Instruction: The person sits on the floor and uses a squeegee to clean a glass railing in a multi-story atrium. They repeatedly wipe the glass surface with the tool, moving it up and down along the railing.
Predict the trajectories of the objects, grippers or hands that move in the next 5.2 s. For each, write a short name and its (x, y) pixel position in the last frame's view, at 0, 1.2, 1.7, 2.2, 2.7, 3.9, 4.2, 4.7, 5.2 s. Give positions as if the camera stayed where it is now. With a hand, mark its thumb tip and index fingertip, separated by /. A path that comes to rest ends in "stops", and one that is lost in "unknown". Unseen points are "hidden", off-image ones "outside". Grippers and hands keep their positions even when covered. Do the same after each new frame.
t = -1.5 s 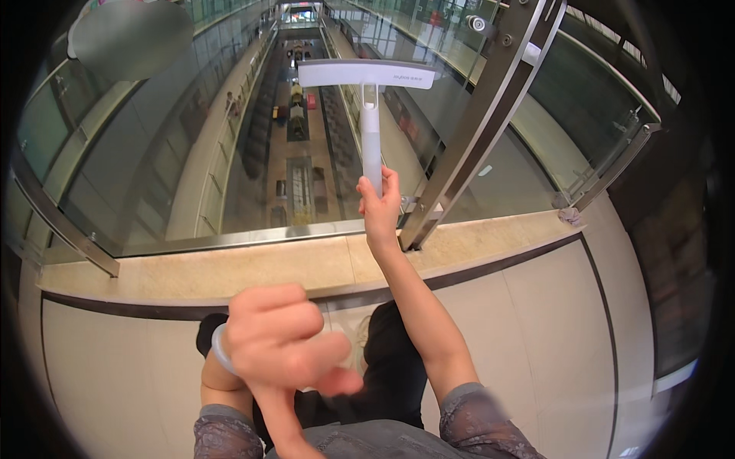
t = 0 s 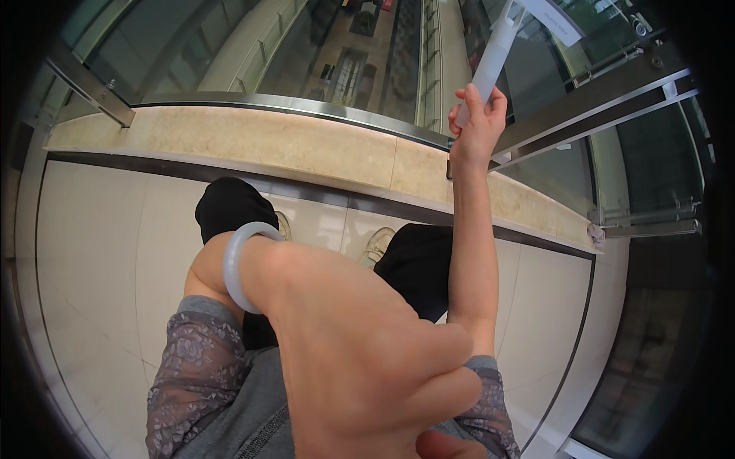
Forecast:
left hand: (432, 399)/(389, 439) (418, 421)/(371, 412) (435, 421)/(378, 441) (432, 62)/(416, 49) (461, 224)/(439, 210) outside (406, 448)/(379, 415) (423, 396)/(391, 419) (420, 393)/(392, 424)

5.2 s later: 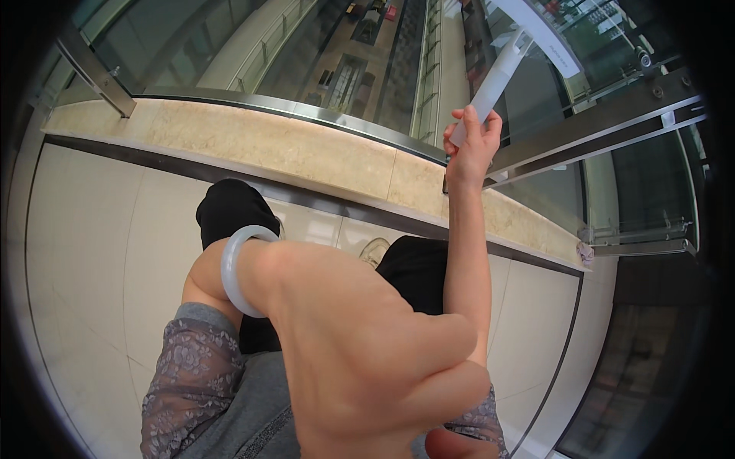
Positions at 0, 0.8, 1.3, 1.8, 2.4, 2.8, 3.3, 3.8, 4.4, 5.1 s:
white squeegee: (510, 57) (511, 59) (512, 59) (508, 61) (505, 59) (507, 62) (558, 44) (545, 18) (605, 6) (614, 28)
left hand: (434, 402)/(410, 431) (444, 393)/(397, 404) (446, 403)/(387, 426) (485, 356)/(465, 355) (454, 400)/(430, 397) (473, 354)/(488, 349) (422, 92)/(400, 88) (380, 78)/(370, 74) (412, 96)/(386, 94) (406, 115)/(395, 111)
right hand: (470, 105)/(477, 107) (473, 104)/(479, 105) (472, 104)/(478, 106) (468, 108)/(474, 108) (465, 108)/(471, 108) (465, 110)/(474, 107) (518, 89)/(540, 76) (491, 48)/(527, 25) (564, 33)/(598, 33) (577, 63)/(607, 59)

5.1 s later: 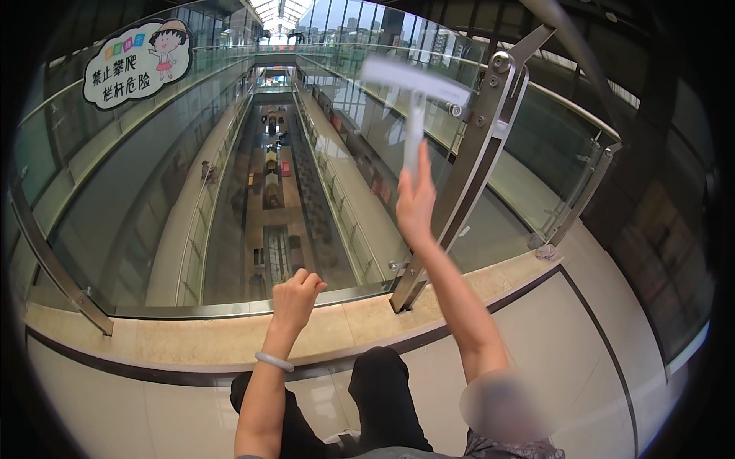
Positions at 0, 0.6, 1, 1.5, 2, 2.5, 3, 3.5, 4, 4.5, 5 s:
white squeegee: (416, 115) (381, 148) (402, 62) (376, 123) (324, 217) (353, 163) (401, 170) (417, 173) (409, 199) (369, 232) (365, 248)
left hand: (324, 286)/(315, 287) (326, 287)/(313, 291) (315, 280)/(310, 284) (315, 280)/(300, 294) (313, 276)/(299, 288) (296, 268)/(291, 276) (292, 275)/(286, 285) (284, 278)/(284, 279) (296, 277)/(289, 279) (295, 281)/(292, 283) (305, 290)/(293, 293)
right hand: (406, 171)/(425, 144) (376, 201)/(397, 167) (378, 118)/(407, 88) (356, 186)/(383, 152) (318, 263)/(339, 231) (322, 213)/(357, 186) (376, 179)/(391, 176) (393, 177)/(405, 174) (373, 216)/(387, 207) (332, 264)/(366, 248) (334, 281)/(366, 262)

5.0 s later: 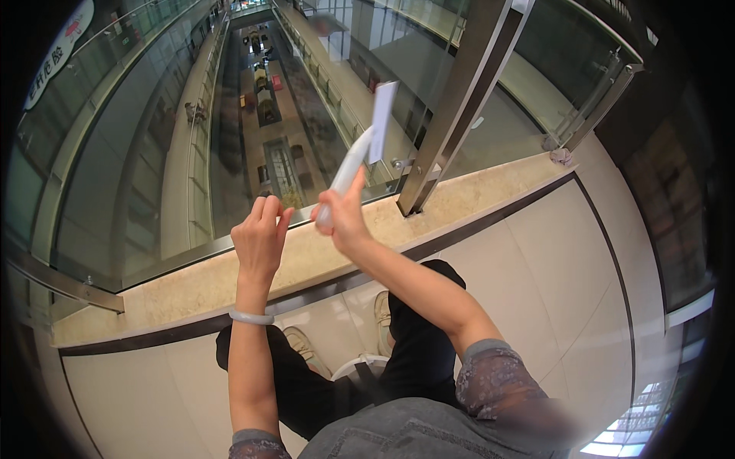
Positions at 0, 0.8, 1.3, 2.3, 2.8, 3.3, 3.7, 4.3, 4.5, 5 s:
white squeegee: (362, 146) (385, 151) (377, 168) (370, 193) (370, 199) (372, 200) (367, 197) (323, 176) (329, 198) (298, 83)
left hand: (291, 208)/(277, 215) (276, 219)/(286, 208) (288, 223)/(283, 224) (289, 215)/(279, 222) (295, 219)/(287, 223) (300, 222)/(293, 225) (303, 223)/(289, 232) (273, 206)/(265, 213) (271, 208)/(265, 211) (276, 202)/(264, 215)
right hand: (328, 190)/(366, 162) (346, 168)/(376, 153) (336, 177)/(351, 175) (342, 197)/(346, 197) (359, 189)/(363, 190) (365, 188)/(366, 191) (361, 183)/(364, 187) (296, 230)/(324, 193) (323, 249)/(328, 213) (291, 152)/(297, 112)

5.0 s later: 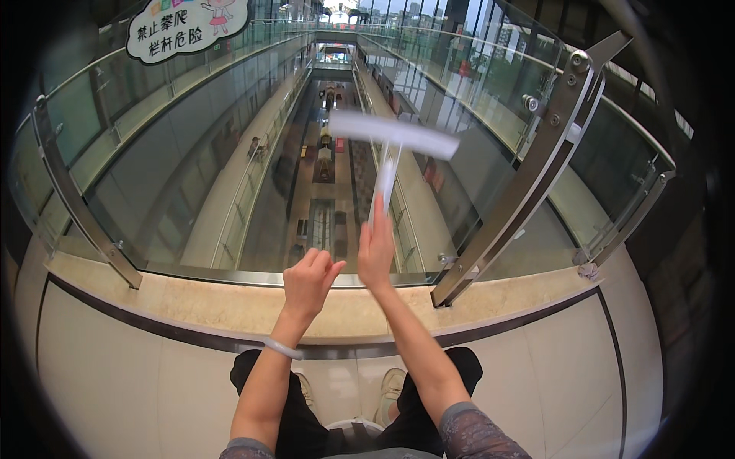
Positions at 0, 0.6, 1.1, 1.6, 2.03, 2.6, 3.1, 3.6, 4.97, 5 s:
white squeegee: (388, 170) (396, 29) (400, 42) (370, 188) (361, 193) (326, 104) (328, 191) (393, 259) (322, 277) (318, 275)
left hand: (341, 262)/(328, 270) (334, 258)/(331, 257) (337, 261)/(326, 268) (338, 260)/(333, 244) (359, 263)/(343, 237) (356, 168)/(342, 158) (372, 233)/(344, 217) (411, 285)/(391, 272) (341, 268)/(355, 264) (342, 268)/(354, 265)
right hand: (366, 226)/(381, 194) (374, 99)/(414, 59) (374, 111)/(413, 74) (352, 236)/(381, 204) (346, 247)/(371, 216) (404, 254)/(409, 236) (437, 255)/(441, 238) (451, 254)/(451, 239) (411, 288)/(419, 257) (412, 286)/(419, 257)

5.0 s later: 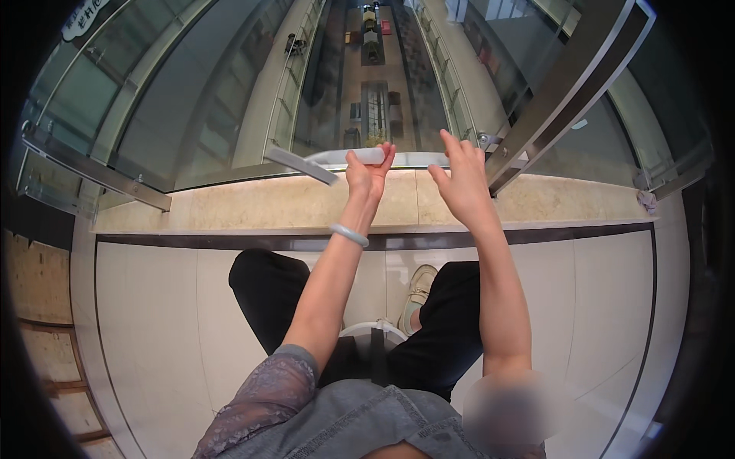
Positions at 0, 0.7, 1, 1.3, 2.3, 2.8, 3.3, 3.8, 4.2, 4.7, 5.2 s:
white squeegee: (328, 158) (321, 151) (418, 166) (318, 160) (412, 159) (368, 66) outside (312, 9) hidden outside (267, 38)
left hand: (356, 148)/(371, 143) (366, 147)/(370, 150) (458, 183)/(459, 180) (356, 155)/(357, 162) (413, 197)/(402, 184) (374, 117)/(372, 109) outside (325, 69)/(331, 63) outside outside (275, 86)/(256, 62)
right hand: (433, 170)/(443, 132) (443, 150)/(443, 134) (428, 151)/(427, 139) (435, 153)/(433, 142) (425, 150)/(422, 143) (425, 147)/(421, 141) (417, 153)/(412, 148) (405, 156)/(400, 152) (404, 156)/(399, 149) (385, 157)/(385, 154) (386, 166)/(381, 161)

